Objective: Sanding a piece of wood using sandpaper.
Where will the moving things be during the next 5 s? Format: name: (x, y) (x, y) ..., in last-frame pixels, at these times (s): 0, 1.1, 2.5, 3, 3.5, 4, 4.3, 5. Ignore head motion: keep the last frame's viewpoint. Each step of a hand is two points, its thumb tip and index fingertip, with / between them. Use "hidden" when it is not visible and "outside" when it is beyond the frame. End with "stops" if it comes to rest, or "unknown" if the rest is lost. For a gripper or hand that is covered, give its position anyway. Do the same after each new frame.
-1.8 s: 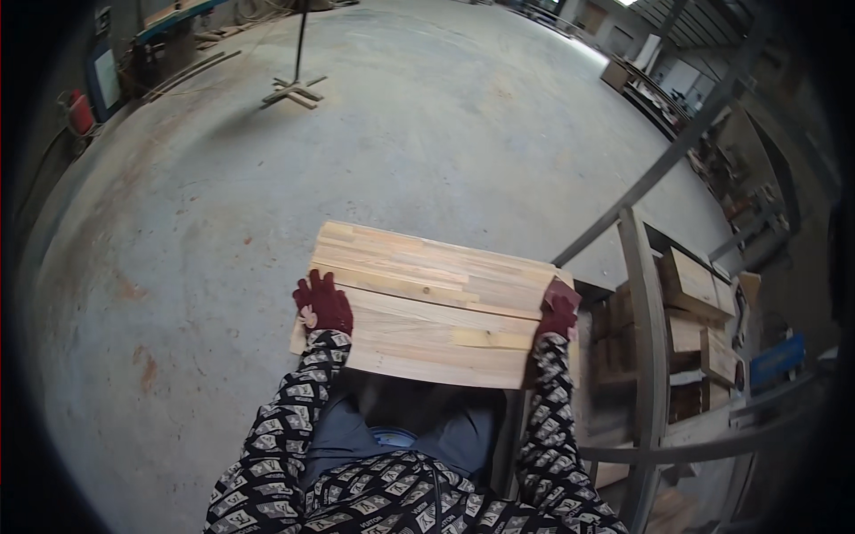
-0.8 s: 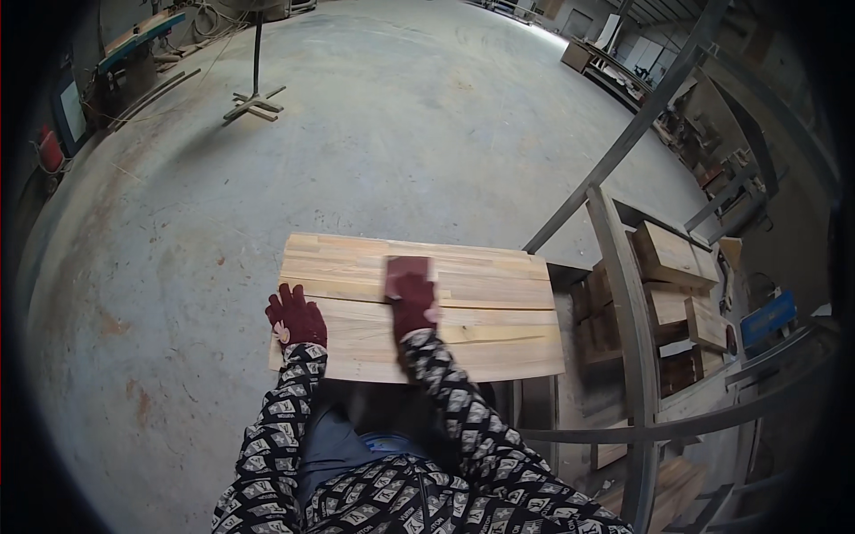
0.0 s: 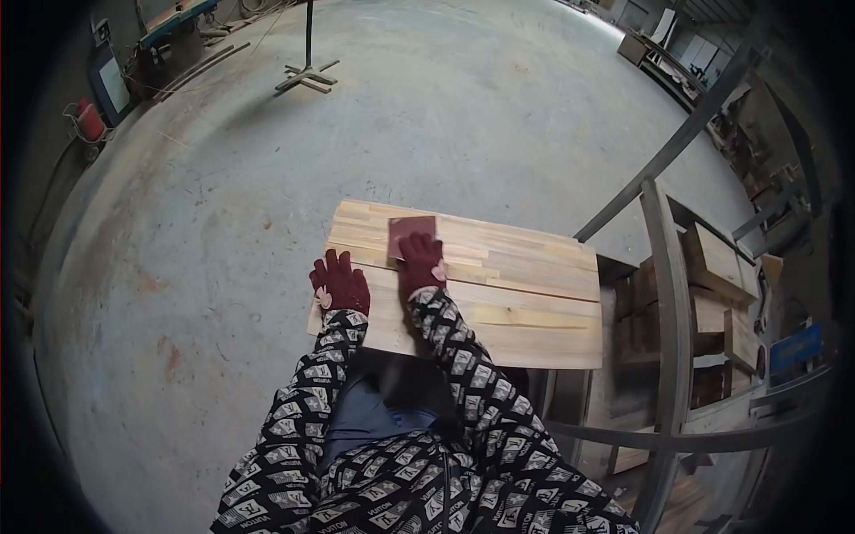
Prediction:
reddish-brown sandpaper: (413, 238) (574, 242) (552, 303) (415, 321) (579, 335) (504, 301) (492, 301) (419, 302)
left hand: (358, 273)/(345, 256) (361, 272)/(347, 253) (357, 267)/(344, 250) (355, 267)/(342, 250) (355, 266)/(341, 248) (364, 269)/(345, 244) (458, 331)/(473, 294) (429, 316)/(431, 307)
right hand: (411, 259)/(411, 245) (559, 245)/(561, 237) (536, 323)/(545, 306) (430, 351)/(424, 328) (559, 350)/(565, 333) (487, 323)/(492, 304) (481, 314)/(487, 309) (522, 299)/(528, 284)

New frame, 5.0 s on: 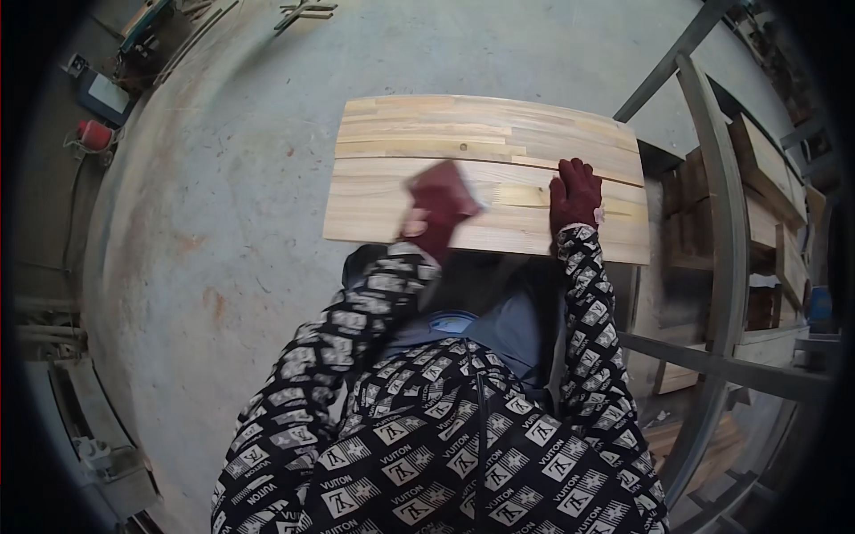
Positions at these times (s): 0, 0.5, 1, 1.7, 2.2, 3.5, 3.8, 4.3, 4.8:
reddish-brown sandpaper: (444, 192) (522, 161) (393, 110) (399, 119) (359, 157) (471, 226) (342, 207) (455, 203) (491, 169)
left hand: (457, 207)/(457, 197) (528, 187)/(526, 177) (423, 118)/(420, 116) (435, 137)/(422, 131) (394, 160)/(383, 158) (472, 252)/(478, 237) (367, 224)/(366, 205) (470, 220)/(458, 213) (522, 202)/(513, 187)

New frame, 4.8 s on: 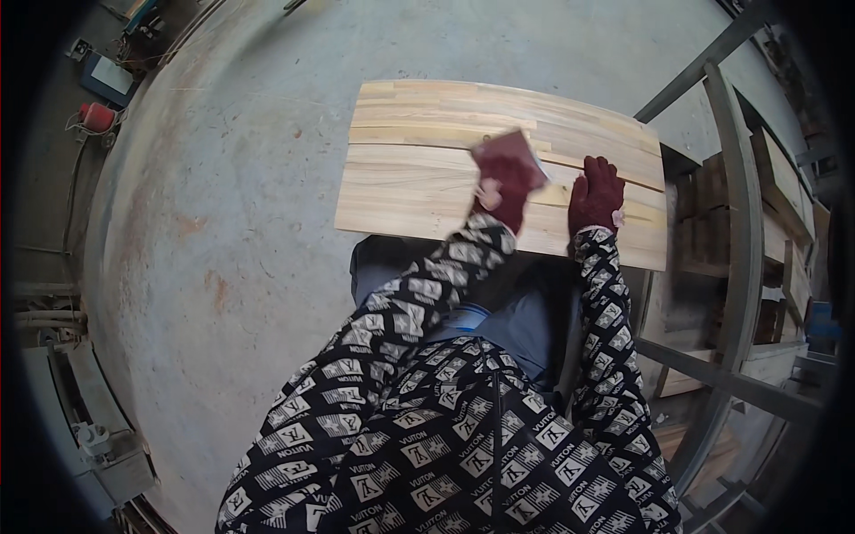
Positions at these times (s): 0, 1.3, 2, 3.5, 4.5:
reddish-brown sandpaper: (510, 162) (413, 89) (379, 119) (421, 141) (537, 162)
left hand: (540, 198)/(532, 181) (456, 100)/(449, 95) (409, 124)/(404, 120) (444, 151)/(436, 132) (541, 176)/(537, 163)

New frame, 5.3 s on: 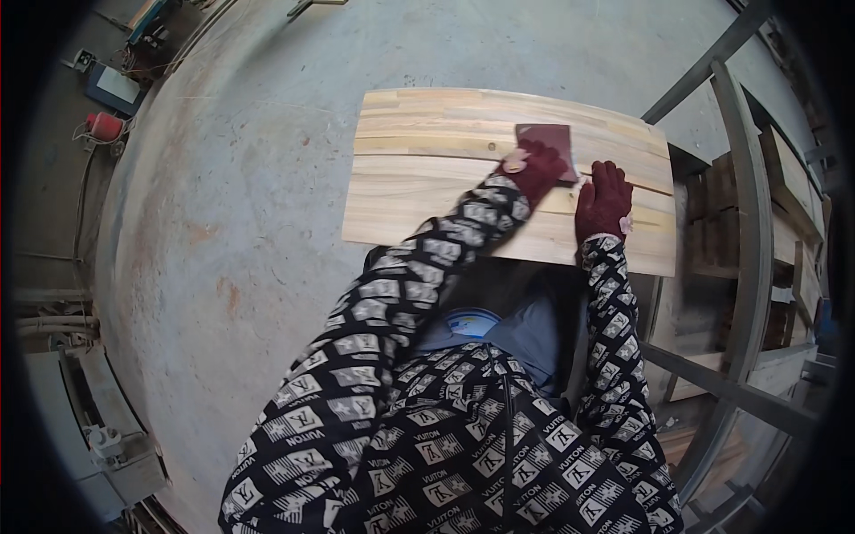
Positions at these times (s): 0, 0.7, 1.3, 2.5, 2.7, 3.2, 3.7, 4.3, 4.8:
reddish-brown sandpaper: (545, 152) (518, 230) (404, 173) (605, 180) (617, 167) (469, 174) (630, 162) (640, 154) (514, 110)
left hand: (549, 174)/(553, 168) (524, 256)/(529, 240) (403, 212)/(404, 182) (419, 154)/(403, 131) stops
right hand: (590, 184)/(596, 165) (591, 182)/(596, 165) (563, 191)/(569, 169) (600, 197)/(609, 177) (612, 170)/(620, 158) (462, 202)/(460, 180) (605, 150)/(611, 152) (619, 145)/(624, 139) (499, 124)/(498, 116)

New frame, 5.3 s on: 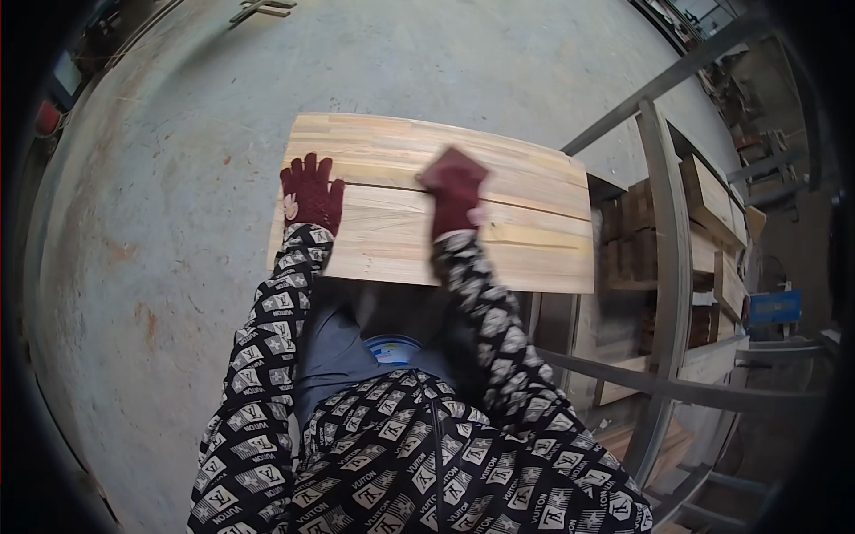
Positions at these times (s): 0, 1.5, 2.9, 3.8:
reddish-brown sandpaper: (453, 174) (457, 244) (503, 210) (396, 221)
right hand: (432, 184)/(437, 173) (446, 274)/(446, 249) (490, 222)/(489, 207) (387, 248)/(389, 234)

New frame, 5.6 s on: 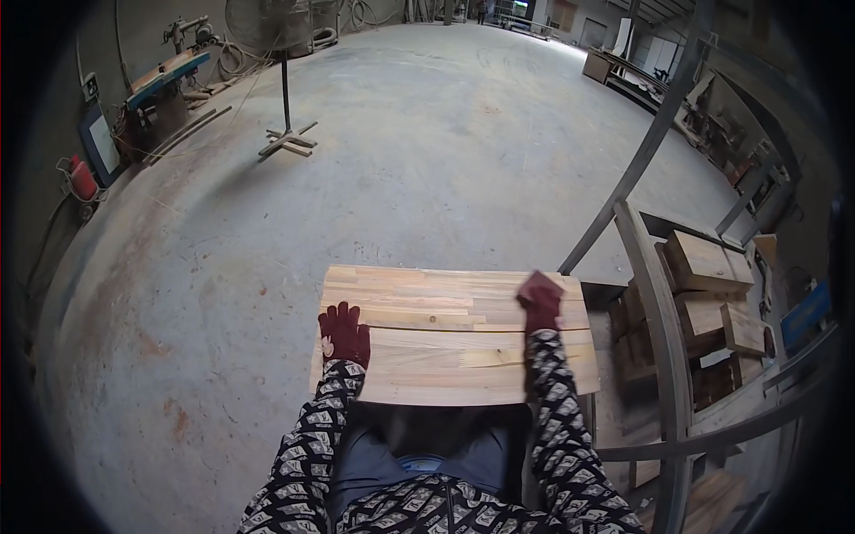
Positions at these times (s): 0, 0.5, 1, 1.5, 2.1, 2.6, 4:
reddish-brown sandpaper: (540, 291) (447, 284) (553, 303) (558, 326) (454, 348) (459, 342) (557, 331)
right hand: (529, 292)/(533, 286) (429, 296)/(439, 281) (527, 303)/(539, 298) (532, 332)/(540, 323) (440, 371)/(444, 354) (443, 360)/(449, 347) (532, 340)/(541, 331)

